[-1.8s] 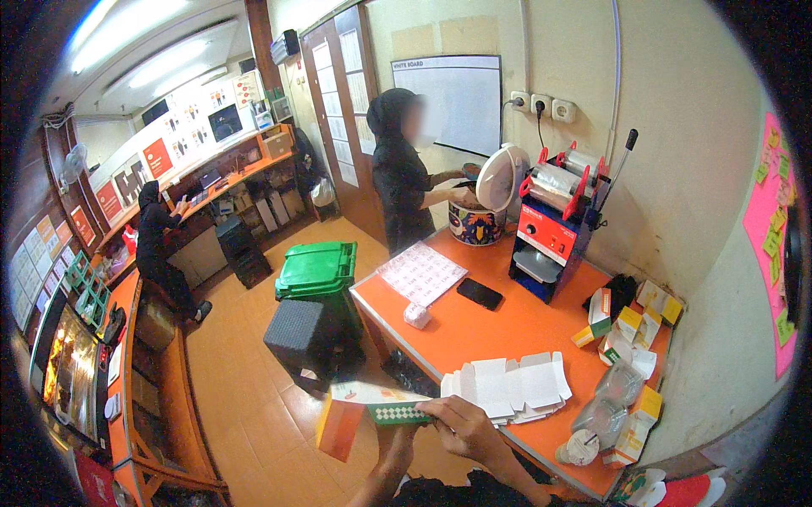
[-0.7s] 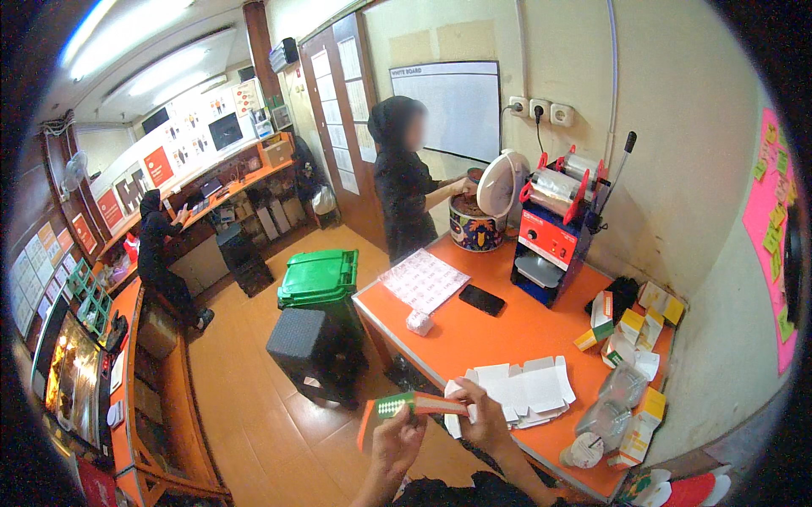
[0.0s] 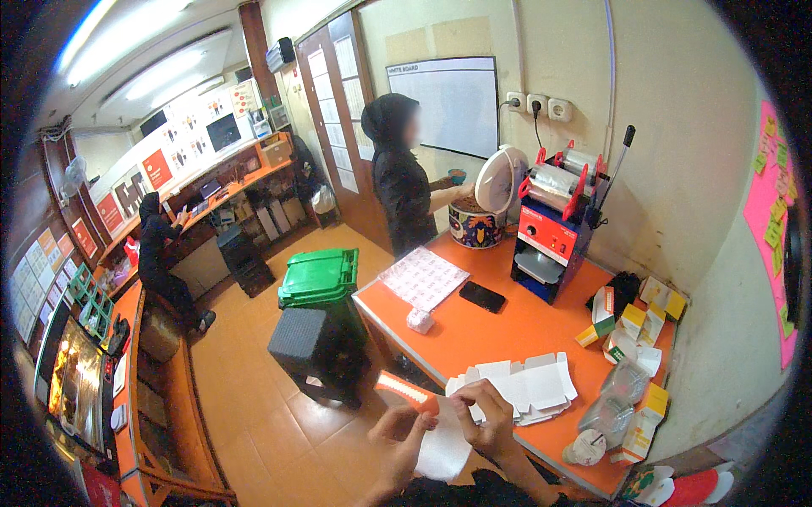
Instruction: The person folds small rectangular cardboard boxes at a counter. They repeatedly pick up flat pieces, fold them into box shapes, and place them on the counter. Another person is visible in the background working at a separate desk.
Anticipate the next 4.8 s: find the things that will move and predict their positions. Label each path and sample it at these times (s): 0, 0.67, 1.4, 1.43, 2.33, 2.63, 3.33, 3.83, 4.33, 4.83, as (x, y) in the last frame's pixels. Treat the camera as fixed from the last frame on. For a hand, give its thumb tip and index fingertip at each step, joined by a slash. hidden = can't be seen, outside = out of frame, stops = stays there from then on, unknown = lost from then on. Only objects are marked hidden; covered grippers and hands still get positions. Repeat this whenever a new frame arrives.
printed cardboard food box: (425, 421) (424, 417) (393, 377) (393, 374) (377, 416) (379, 424) (403, 416) (402, 431) (398, 437) (410, 403)
left hand: (430, 418)/(425, 411) (433, 421)/(428, 414) (366, 398)/(366, 390) (366, 400)/(365, 390) (417, 412)/(394, 397) (410, 412)/(387, 397) (447, 425)/(437, 402) (446, 428)/(435, 408) (445, 445)/(438, 423) (426, 414)/(428, 405)
right hand: (457, 401)/(458, 398) (439, 419)/(443, 409) (437, 411)/(440, 390) (444, 407)/(447, 391) (434, 416)/(440, 408) (433, 418)/(437, 410) (449, 408)/(448, 381) (454, 408)/(452, 393) (446, 415)/(446, 399) (443, 425)/(440, 412)

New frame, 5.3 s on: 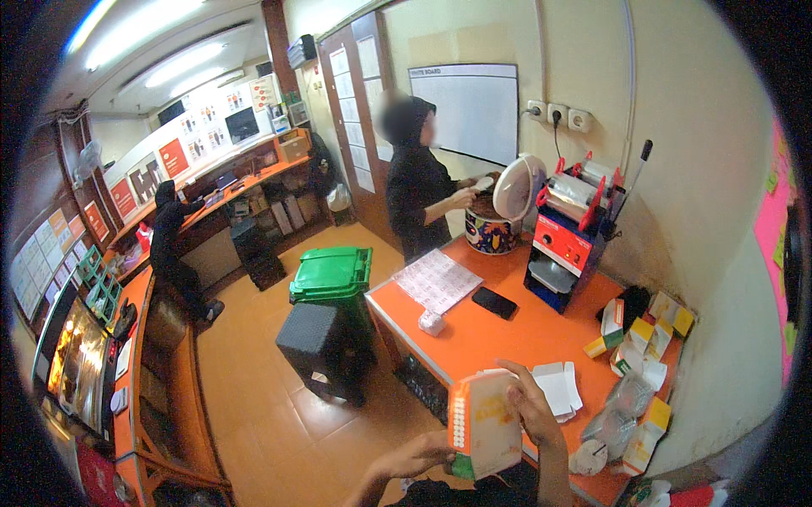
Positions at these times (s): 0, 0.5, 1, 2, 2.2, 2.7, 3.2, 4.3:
printed cardboard food box: (486, 423) (459, 423) (419, 424) (601, 297) (616, 317) stops
printed cardboard food box: (539, 387) (539, 387) (539, 387) (539, 387) (539, 387) (508, 397) (487, 387) (447, 384)
left hand: (448, 461)/(462, 451) (454, 403)/(450, 387) (400, 386)/(398, 377) (431, 425)/(431, 386) (430, 429)/(437, 403) (430, 431)/(436, 419) (434, 399)/(446, 394) (446, 412)/(434, 405)
right hand: (507, 386)/(494, 374) (474, 403)/(471, 390) (457, 416)/(457, 409) (609, 349)/(636, 333) (550, 367)/(567, 350) (478, 411)/(489, 400) (467, 420)/(469, 409) (480, 393)/(480, 375)

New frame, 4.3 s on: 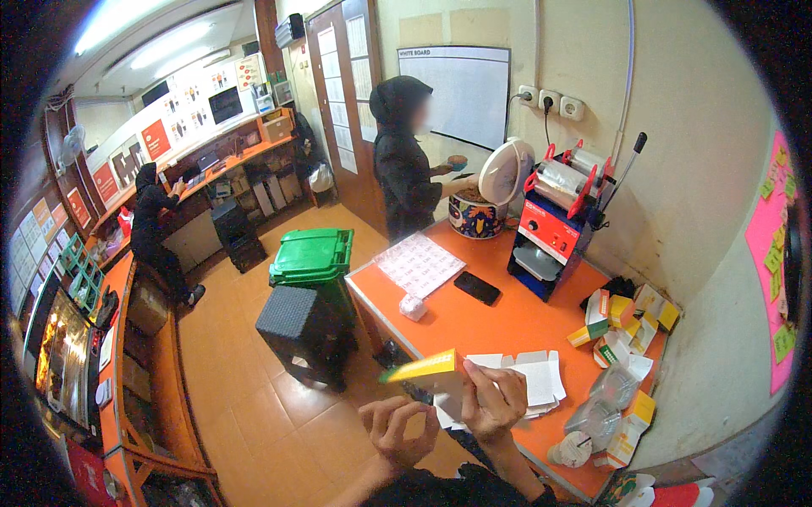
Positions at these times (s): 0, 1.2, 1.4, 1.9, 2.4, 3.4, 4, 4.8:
printed cardboard food box: (431, 380) (367, 388) (371, 375) (389, 424) (372, 396) (375, 387) (378, 347) (376, 407)
left hand: (428, 403)/(416, 397) (405, 400)/(394, 391) (428, 413)/(405, 382) (420, 418)/(398, 389) (385, 404)/(385, 388) (393, 395)/(384, 379) (436, 412)/(433, 406) (408, 407)/(408, 399)
right hand: (463, 384)/(464, 366) (415, 412)/(404, 382) (424, 404)/(422, 370) (438, 401)/(436, 386) (425, 418)/(413, 392) (403, 432)/(412, 391) (450, 388)/(451, 388) (424, 419)/(417, 398)

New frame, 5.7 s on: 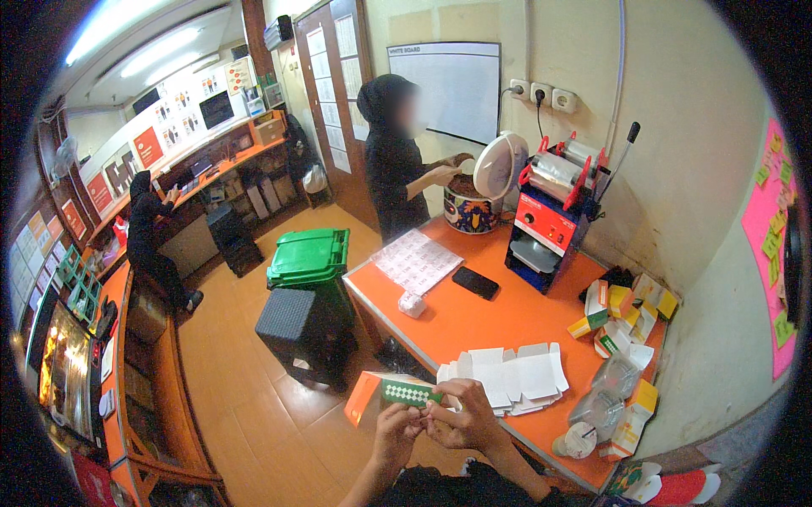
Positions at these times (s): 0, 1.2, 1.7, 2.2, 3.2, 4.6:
printed cardboard food box: (391, 397) (431, 435) (415, 401) (391, 393) (371, 398) (412, 401)
left hand: (415, 411)/(420, 405) (413, 406)/(405, 404) (422, 411)/(415, 402) (405, 403)/(403, 398) (400, 401)/(368, 392) unknown
right hand: (428, 425)/(427, 408) (446, 408)/(447, 398) (432, 414)/(434, 403) (414, 420)/(412, 392) (436, 406)/(440, 396) (451, 388)/(453, 369)

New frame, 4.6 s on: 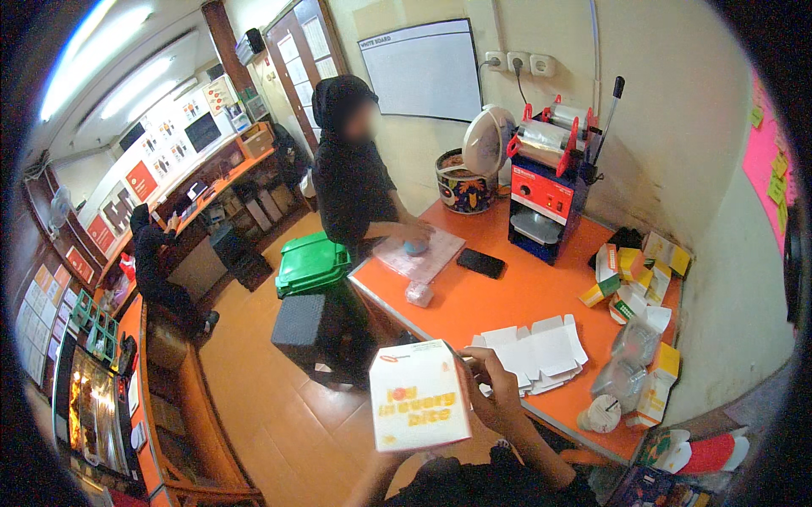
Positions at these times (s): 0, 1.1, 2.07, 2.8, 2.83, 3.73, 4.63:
printed cardboard food box: (420, 395) (408, 412) (406, 411) (470, 409) (467, 409) (426, 405) (501, 384)
right hand: (458, 379)/(459, 358) (458, 381)/(450, 364) (448, 401)/(448, 395) (480, 370)/(470, 360) (481, 372)/(471, 363) (442, 399)/(440, 379) (524, 369)/(524, 355)

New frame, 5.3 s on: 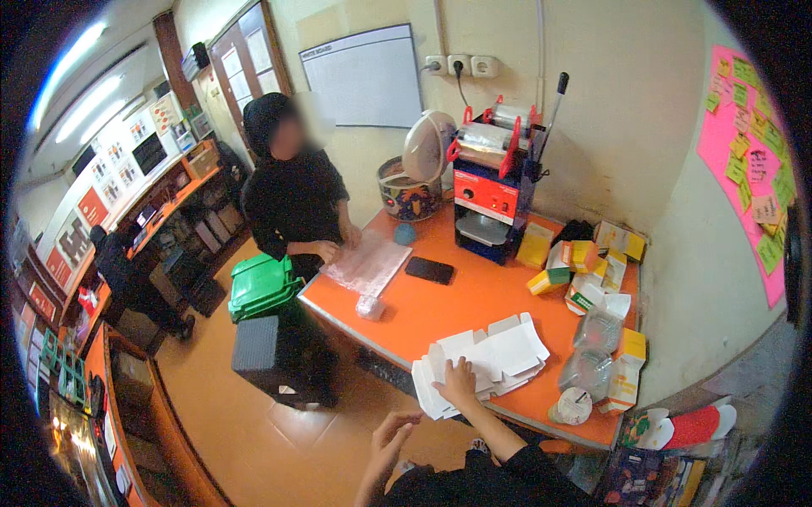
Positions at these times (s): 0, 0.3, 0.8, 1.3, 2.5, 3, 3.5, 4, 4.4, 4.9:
printed cardboard food box: (480, 361) (461, 367) (341, 430) outside hidden hidden (247, 500) (243, 485) (204, 501) (212, 501)
left hand: (414, 427)/(418, 416) (406, 427)/(411, 417) (401, 396)/(408, 382) (391, 422)/(389, 410) (409, 407)/(396, 395) (391, 397)/(389, 396) (448, 410)/(424, 378) (411, 402)/(401, 388) stops
right hand: (434, 382)/(450, 365) (460, 362)/(463, 358) (415, 441)/(402, 425) (415, 397)/(404, 385) (400, 410)/(408, 403) (406, 404)/(397, 394) (440, 378)/(427, 354) (445, 369)/(441, 356) (414, 398)/(401, 387) (408, 409)/(410, 402)

